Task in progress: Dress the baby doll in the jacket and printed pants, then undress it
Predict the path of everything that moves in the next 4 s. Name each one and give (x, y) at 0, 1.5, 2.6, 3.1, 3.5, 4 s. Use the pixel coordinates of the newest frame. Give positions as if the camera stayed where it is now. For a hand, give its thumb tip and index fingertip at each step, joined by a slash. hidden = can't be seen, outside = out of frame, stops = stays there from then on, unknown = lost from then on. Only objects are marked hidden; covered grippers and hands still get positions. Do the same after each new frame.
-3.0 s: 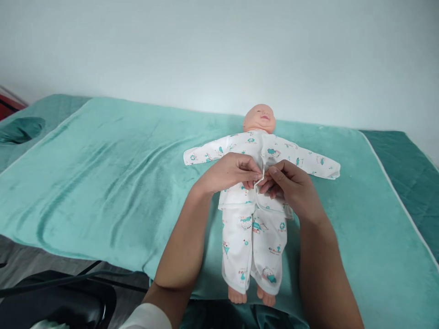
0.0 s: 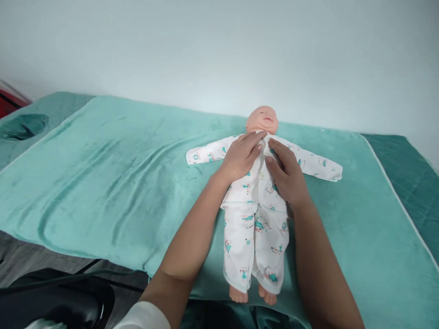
white printed baby jacket: (259, 171) (259, 170) (263, 181) stops
white printed baby pants: (256, 243) (256, 243) (258, 243) (259, 254) (259, 249) (259, 245)
left hand: (262, 145)/(270, 135) (184, 160)/(186, 142) (230, 281)/(237, 274) (229, 295)/(233, 297) (229, 288)/(232, 283) (230, 283)/(231, 273)
right hand: (268, 159)/(266, 143) (315, 183)/(326, 171) (279, 289)/(278, 287) (278, 306)/(278, 304) (281, 304)/(279, 301) (269, 296)/(264, 290)

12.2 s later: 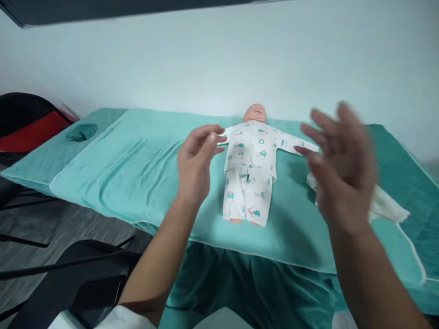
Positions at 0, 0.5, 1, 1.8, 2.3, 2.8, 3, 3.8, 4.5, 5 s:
left hand: (216, 133)/(220, 129) (250, 121)/(256, 121) (250, 124)/(254, 123) (248, 126)/(257, 124) (250, 128)/(260, 124) (249, 126)/(257, 122) (249, 126)/(259, 122) (249, 132)/(253, 129) (250, 137)/(253, 133) (249, 136)/(254, 134)

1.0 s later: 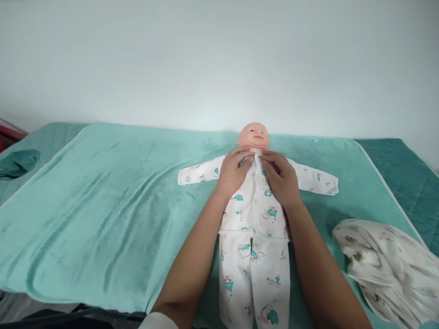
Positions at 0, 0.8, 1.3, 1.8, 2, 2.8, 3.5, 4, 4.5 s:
left hand: (252, 158)/(258, 155) (249, 160)/(261, 155) (253, 164)/(265, 157) (251, 162)/(263, 155) (251, 162)/(264, 156) (252, 173)/(258, 167) (255, 181)/(259, 175) (254, 181)/(260, 176) (249, 183)/(261, 180)
right hand: (265, 163)/(259, 160) (262, 169)/(261, 152) (262, 168)/(258, 152) (263, 166)/(259, 155) (263, 166)/(258, 156) (264, 173)/(261, 161) (267, 184)/(260, 181) (266, 185)/(256, 181) (264, 185)/(256, 174)

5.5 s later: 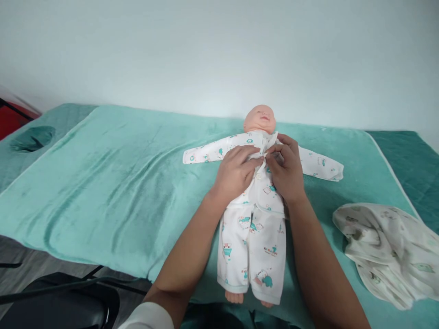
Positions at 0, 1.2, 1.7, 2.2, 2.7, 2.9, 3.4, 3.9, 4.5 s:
white printed baby jacket: (259, 174) (258, 172) (258, 172) (259, 172) (251, 169) (217, 170) (224, 179) (218, 171) (220, 177)
left hand: (253, 163)/(264, 163) (252, 176)/(254, 177) (257, 177)/(259, 178) (261, 175)/(252, 176) (244, 161)/(242, 164) (208, 151)/(207, 152) (236, 142)/(236, 138) (217, 141)/(220, 140) (218, 145)/(221, 143)
right hand: (268, 155)/(268, 155) (261, 170)/(260, 177) (262, 170)/(260, 177) unknown

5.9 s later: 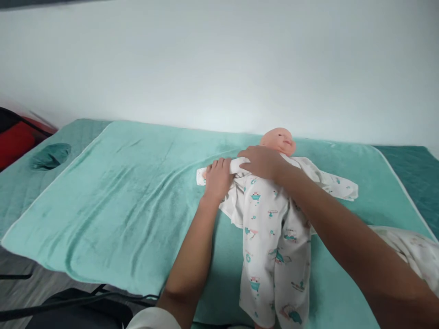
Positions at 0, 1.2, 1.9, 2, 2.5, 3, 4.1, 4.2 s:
baby doll: (276, 187) (269, 174) (258, 177) (257, 177) (261, 175) (269, 177) stops
white printed baby jacket: (235, 196) (304, 201) (298, 194) (298, 195) (301, 198) stops
left hand: (235, 173)/(234, 161) (302, 176)/(302, 175) (286, 158)/(292, 154) (286, 156)/(292, 152) (298, 167)/(301, 160) (253, 167)/(248, 161) (261, 168)/(252, 164) (261, 168)/(252, 166)
right hand: (244, 165)/(242, 162) (310, 168)/(306, 166) (323, 170)/(315, 166) (323, 170)/(315, 167) (339, 175)/(342, 155) (307, 172)/(301, 163) unknown

